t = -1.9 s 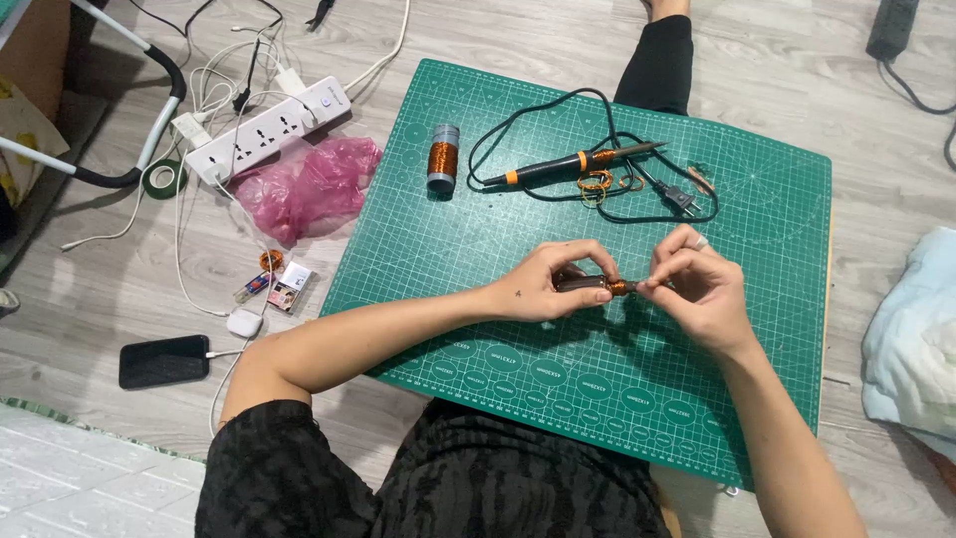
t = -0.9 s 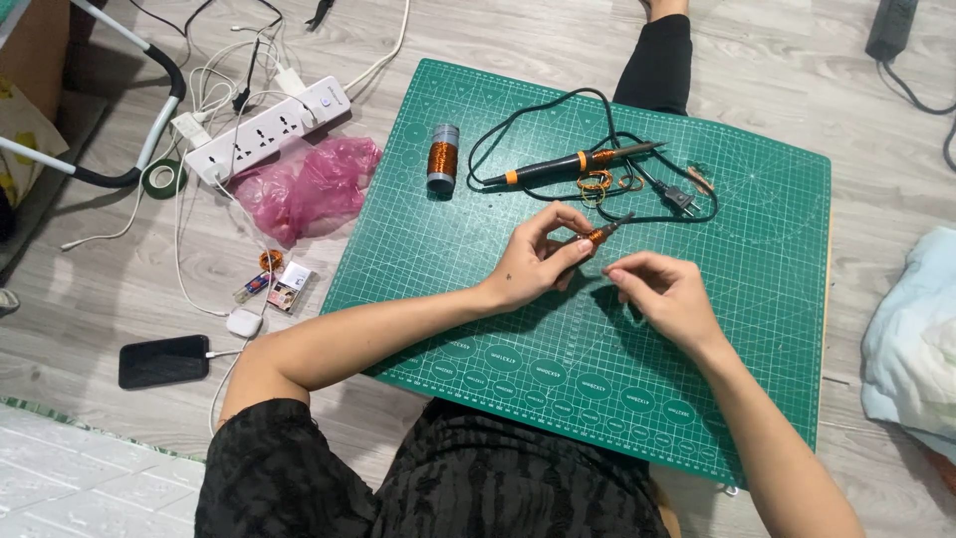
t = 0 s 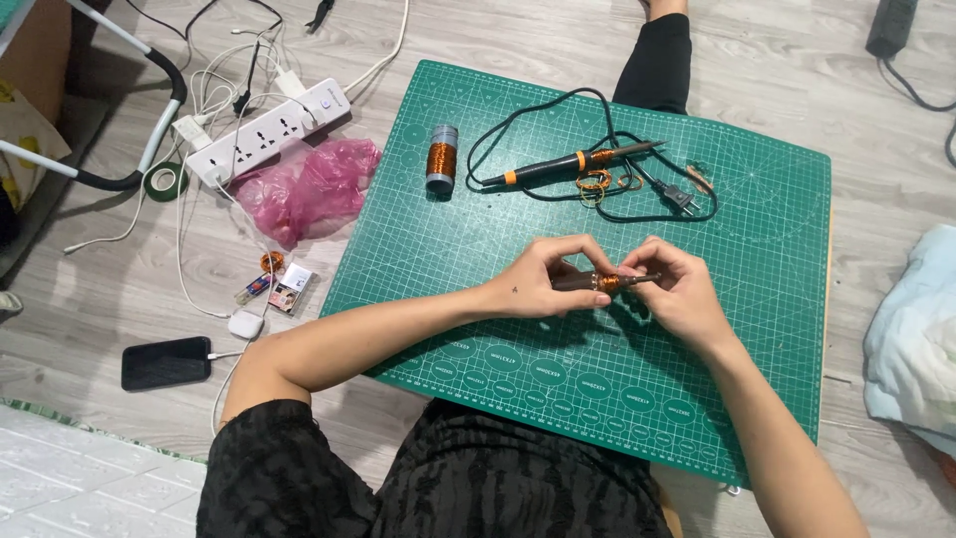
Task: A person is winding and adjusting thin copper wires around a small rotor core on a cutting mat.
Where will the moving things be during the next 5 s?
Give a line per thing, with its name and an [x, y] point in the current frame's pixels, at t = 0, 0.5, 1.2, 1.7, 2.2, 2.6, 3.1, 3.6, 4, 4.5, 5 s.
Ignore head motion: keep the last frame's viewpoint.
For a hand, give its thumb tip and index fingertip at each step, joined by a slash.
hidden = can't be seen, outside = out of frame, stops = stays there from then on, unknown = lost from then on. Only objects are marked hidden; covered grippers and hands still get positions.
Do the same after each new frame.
brown-handled screwdriver-like tool with copper-colored coils: [584, 281] [592, 278] [580, 265] [578, 271] [588, 269] [583, 269] [576, 260] [571, 265] [568, 265] stops
left hand: [603, 294]/[610, 268] [602, 269]/[618, 258] [599, 269]/[600, 251] [595, 265]/[599, 249] [603, 269]/[608, 257] [599, 258]/[598, 278] [596, 248]/[598, 267] [592, 248]/[594, 265] [589, 245]/[591, 250] [588, 247]/[593, 257] [587, 250]/[594, 260]
right hand: [616, 276]/[618, 270] [625, 268]/[628, 257] [611, 271]/[619, 250] [604, 277]/[611, 250] [606, 271]/[609, 254] [601, 273]/[607, 253] [608, 279]/[605, 267] [630, 273]/[631, 271] [631, 272]/[626, 264] stops

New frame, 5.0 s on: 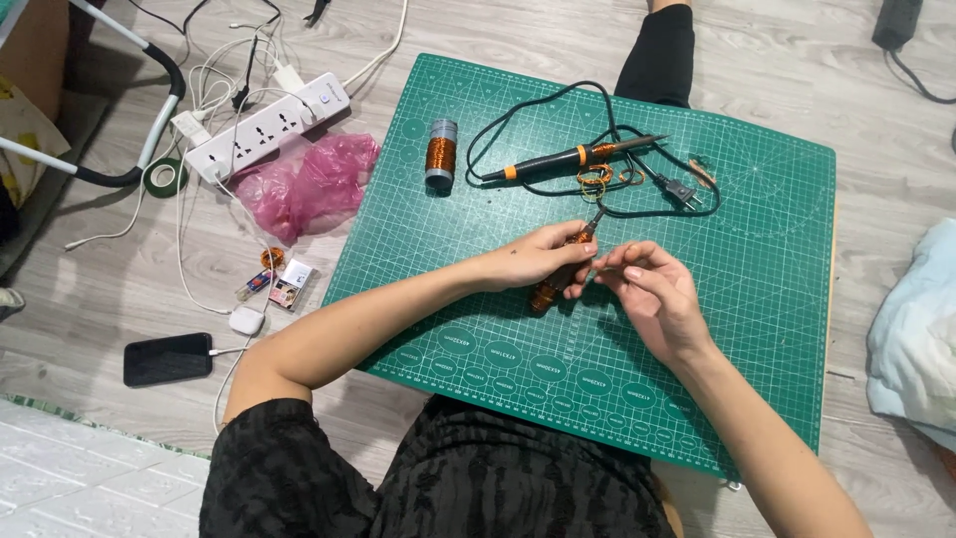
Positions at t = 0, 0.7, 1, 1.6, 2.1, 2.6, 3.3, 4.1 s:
brown-handled screwdriver-like tool with copper-colored coils: [565, 266] [557, 247] [546, 237] [543, 231] [564, 259] [553, 242] [552, 235] [542, 232]
left hand: [588, 245]/[596, 255] [562, 220]/[567, 228] [540, 207]/[545, 211] [539, 192]/[546, 197] [581, 224]/[587, 239] [559, 205]/[564, 215] [555, 197]/[561, 207] [545, 191]/[552, 201]
right hand: [630, 270]/[629, 256] [586, 316]/[572, 281] [564, 339]/[552, 284] [606, 281]/[602, 274] [653, 247]/[652, 238] [605, 274]/[608, 260] [573, 310]/[580, 296] [603, 274]/[611, 266]

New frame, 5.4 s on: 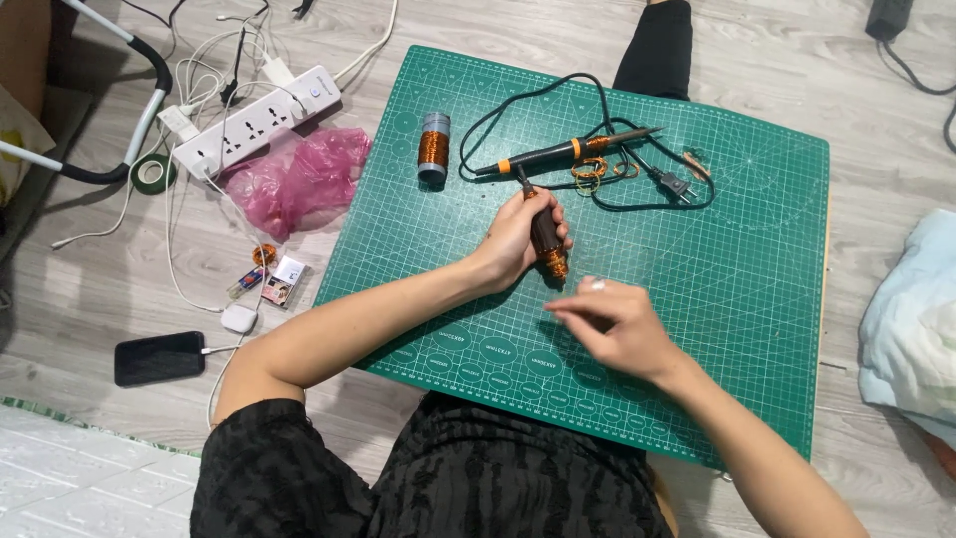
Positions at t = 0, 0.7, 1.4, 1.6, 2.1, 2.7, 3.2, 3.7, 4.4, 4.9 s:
left hand: [542, 191]/[552, 201] [543, 191]/[552, 201] [538, 188]/[548, 199] [529, 184]/[539, 195] [531, 185]/[541, 196] [548, 195]/[558, 208] [554, 205]/[559, 214] [551, 200]/[556, 211] [563, 207]/[567, 220] [563, 207]/[568, 223]
right hand: [559, 310]/[549, 310] [642, 252]/[634, 253] [598, 290]/[590, 297] [573, 310]/[565, 317] [602, 273]/[612, 267] [643, 248]/[644, 242] [752, 209]/[769, 201] [706, 217]/[734, 212] [591, 282]/[587, 259] [575, 285]/[573, 268]

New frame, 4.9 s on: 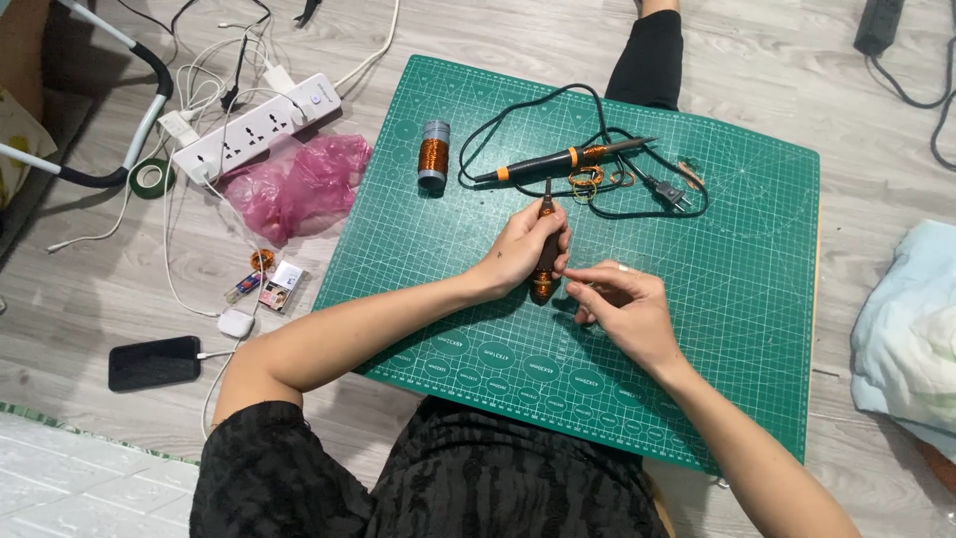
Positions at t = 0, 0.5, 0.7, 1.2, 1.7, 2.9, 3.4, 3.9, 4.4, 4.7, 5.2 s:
brown-handled screwdriver-like tool with copper-colored coils: [547, 247] [541, 239] [531, 230] [536, 235] [543, 243] [542, 240] [532, 234] [542, 246] [543, 246] [543, 247] [533, 234]
left hand: [558, 210]/[562, 226] [544, 199]/[552, 211] [533, 192]/[542, 203] [538, 196]/[547, 207] [554, 207]/[557, 219] [548, 204]/[555, 214] [538, 194]/[546, 206] [557, 210]/[562, 225] [556, 207]/[562, 221] [559, 210]/[563, 225] [533, 193]/[542, 203]
right hand: [570, 287]/[568, 270] [546, 315]/[537, 311] [561, 301]/[560, 305] [653, 244]/[638, 244] [621, 253]/[617, 238] [554, 317]/[555, 311] [624, 271]/[617, 271] [657, 238]/[656, 239] [575, 278]/[574, 265] [577, 275]/[579, 267] [552, 315]/[551, 316]

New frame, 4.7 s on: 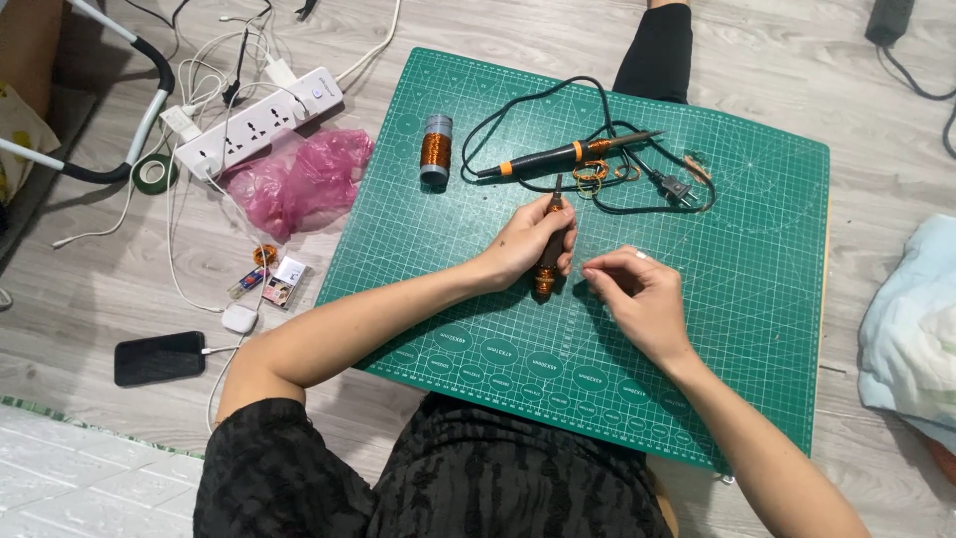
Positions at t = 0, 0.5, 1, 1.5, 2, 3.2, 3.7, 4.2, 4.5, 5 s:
brown-handled screwdriver-like tool with copper-colored coils: [551, 244] [541, 231] [546, 240] [546, 238] [545, 232] [547, 242] [529, 233] [526, 227] [528, 228] [533, 236]
left hand: [568, 207]/[572, 222] [542, 189]/[551, 199] [556, 198]/[561, 211] [554, 198]/[561, 211] [544, 192]/[555, 201] [568, 208]/[566, 223] [548, 194]/[548, 209] [543, 187]/[542, 199] [546, 187]/[546, 202] [556, 199]/[557, 211]
right hand: [585, 273]/[587, 265] [559, 313]/[558, 313] [643, 249]/[642, 248] [650, 245]/[650, 242] [642, 245]/[640, 239] [742, 216]/[744, 217] [781, 233]/[789, 251] [850, 232]/[894, 174] [909, 251]/[880, 244] [812, 226]/[840, 199]

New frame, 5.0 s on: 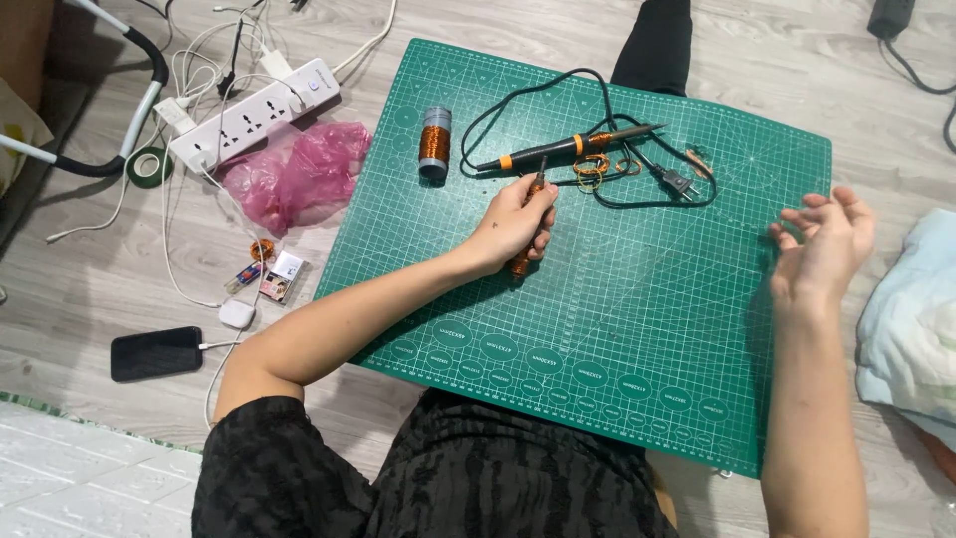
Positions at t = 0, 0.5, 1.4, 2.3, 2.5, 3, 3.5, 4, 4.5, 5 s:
brown-handled screwdriver-like tool with copper-colored coils: [530, 229] [544, 230] [557, 249] [577, 281] [578, 285] [577, 283] [564, 240] [576, 281] [579, 288] [580, 278]
left hand: [554, 191]/[555, 203] [568, 210]/[567, 229] [590, 247]/[579, 243] [598, 309]/[606, 263] [594, 311]/[606, 259] [595, 305]/[598, 273] [585, 243]/[581, 224] [596, 301]/[598, 269] [597, 313]/[608, 271] [598, 294]/[602, 267]
right hand: [813, 214]/[841, 186] [623, 243]/[613, 225] [607, 261]/[606, 242] [614, 256]/[618, 248] [612, 258]/[611, 254] [618, 256]/[617, 256] [619, 255]/[601, 253] [616, 267]/[615, 257] stops

